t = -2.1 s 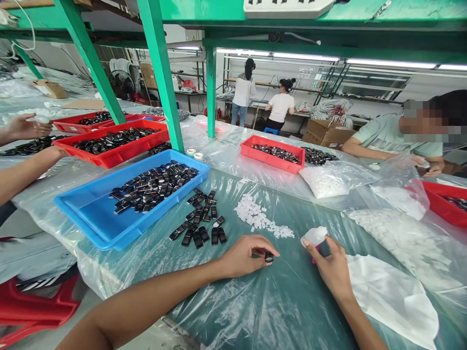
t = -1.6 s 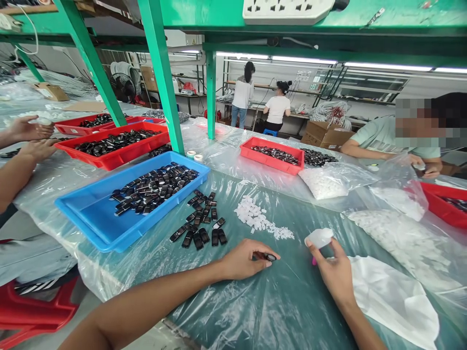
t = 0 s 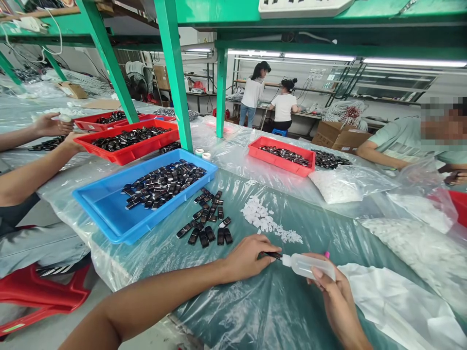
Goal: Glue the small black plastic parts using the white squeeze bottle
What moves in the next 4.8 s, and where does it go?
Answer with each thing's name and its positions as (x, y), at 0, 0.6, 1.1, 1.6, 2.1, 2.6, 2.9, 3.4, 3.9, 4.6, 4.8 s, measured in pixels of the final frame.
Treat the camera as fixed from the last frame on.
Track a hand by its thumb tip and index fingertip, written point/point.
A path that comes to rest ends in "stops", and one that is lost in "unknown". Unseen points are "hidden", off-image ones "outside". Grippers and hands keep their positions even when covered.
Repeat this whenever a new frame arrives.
white squeeze bottle: (309, 266) (317, 261) (331, 247) (325, 245) stops
small black plastic part: (272, 255) (273, 254) (272, 255) (273, 264) (274, 272) (272, 273) (274, 273) (279, 261) (278, 258) (272, 244) (274, 247)
left hand: (276, 259)/(287, 251) (277, 259)/(289, 256) (280, 264)/(287, 260) (282, 278)/(287, 269) (280, 288)/(286, 279) (280, 288)/(287, 280) (279, 286)/(287, 280) (287, 273)/(289, 273) (287, 267)/(278, 277) (283, 248)/(281, 263) (282, 250)/(283, 262)
right hand: (313, 266)/(306, 258) (327, 263)/(314, 251) (325, 255)/(331, 242) (318, 254)/(335, 244) (284, 249)/(272, 238) (275, 233)/(268, 227) (275, 246)/(268, 240) (294, 258)/(288, 249) (288, 264)/(285, 251) (297, 256)/(288, 239) (288, 254)/(282, 240)

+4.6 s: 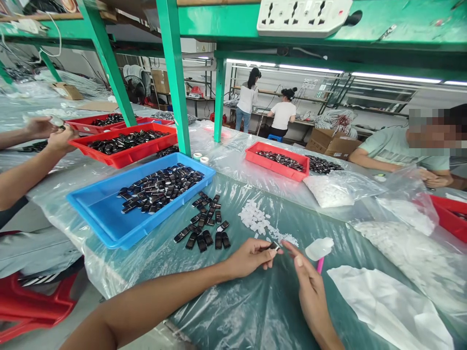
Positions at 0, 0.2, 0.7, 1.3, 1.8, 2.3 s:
small black plastic part: (269, 248) (271, 251) (274, 254) (276, 265) (278, 265) (282, 263)
tiny white plastic piece: (274, 246) (278, 254) (282, 257) (285, 266) (285, 265) hidden
left hand: (280, 252)/(278, 267) (279, 253)/(280, 265) (282, 263)/(282, 271) (281, 270)/(288, 273) (279, 268)/(286, 263) (279, 269)/(287, 260)
right hand: (293, 259)/(285, 243) (284, 258)/(279, 244) (288, 255)/(285, 249) (291, 264)/(283, 258) (290, 264)/(286, 259) (290, 266)/(288, 260)

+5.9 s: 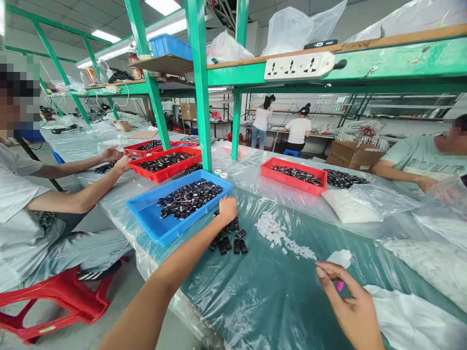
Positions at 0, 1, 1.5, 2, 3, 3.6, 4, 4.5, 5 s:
small black plastic part: hidden (284, 233) (250, 218) hidden hidden hidden hidden hidden hidden
small black plastic part: hidden hidden hidden hidden hidden (242, 222) (266, 219) (251, 218) hidden
left hand: (251, 200)/(248, 197) (284, 225)/(291, 224) (253, 222)/(254, 217) (236, 217)/(239, 216) (262, 215)/(260, 216) (243, 227)/(241, 225) (266, 215)/(272, 224) (254, 220)/(250, 223) (251, 234)/(246, 232)
right hand: (318, 274)/(317, 266) (358, 272)/(362, 266) (349, 271)/(353, 265) (346, 270)/(347, 266) stops

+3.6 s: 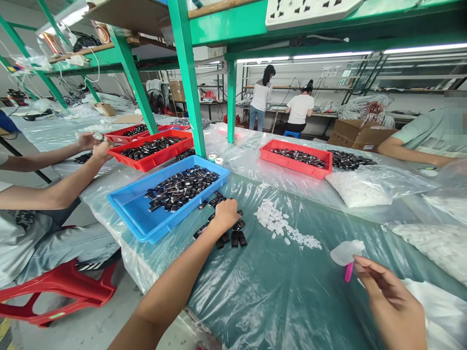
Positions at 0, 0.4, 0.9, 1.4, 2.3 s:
small black plastic part: (239, 213) (267, 210) (249, 208) hidden hidden
left hand: (241, 218)/(239, 216) (267, 206)/(273, 215) (253, 211)/(248, 214) (249, 227)/(244, 224) (257, 221)/(248, 219)

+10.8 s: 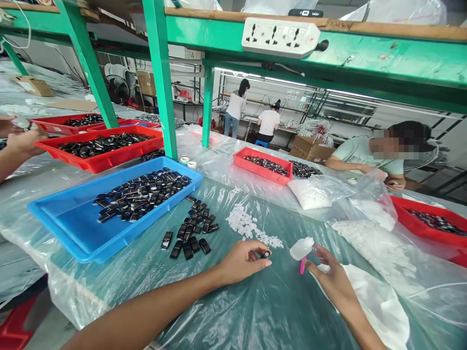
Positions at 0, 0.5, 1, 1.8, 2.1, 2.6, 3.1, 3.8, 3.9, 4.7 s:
white squeeze bottle: (301, 248) (317, 257) (302, 269) (301, 278) (301, 278) (302, 279) (302, 278) (301, 279) (303, 277) (300, 286)
small black plastic part: (263, 254) (266, 263) (266, 261) (265, 263) stops
left hand: (271, 264)/(273, 257) (275, 274)/(277, 264) (275, 272)/(276, 262) (272, 273)/(274, 263) (271, 272)/(273, 264) (269, 271)/(275, 265) (273, 275)/(277, 263) (272, 274)/(274, 264) (273, 274)/(274, 263) (272, 277)/(271, 268)
right hand: (308, 260)/(314, 246) (312, 261)/(307, 251) (311, 264)/(302, 270) (301, 270)/(298, 269) (300, 271)/(298, 269) (300, 272)/(300, 270) (303, 270)/(298, 269) (301, 272)/(297, 269) (304, 271)/(298, 267) (295, 282)/(297, 275)

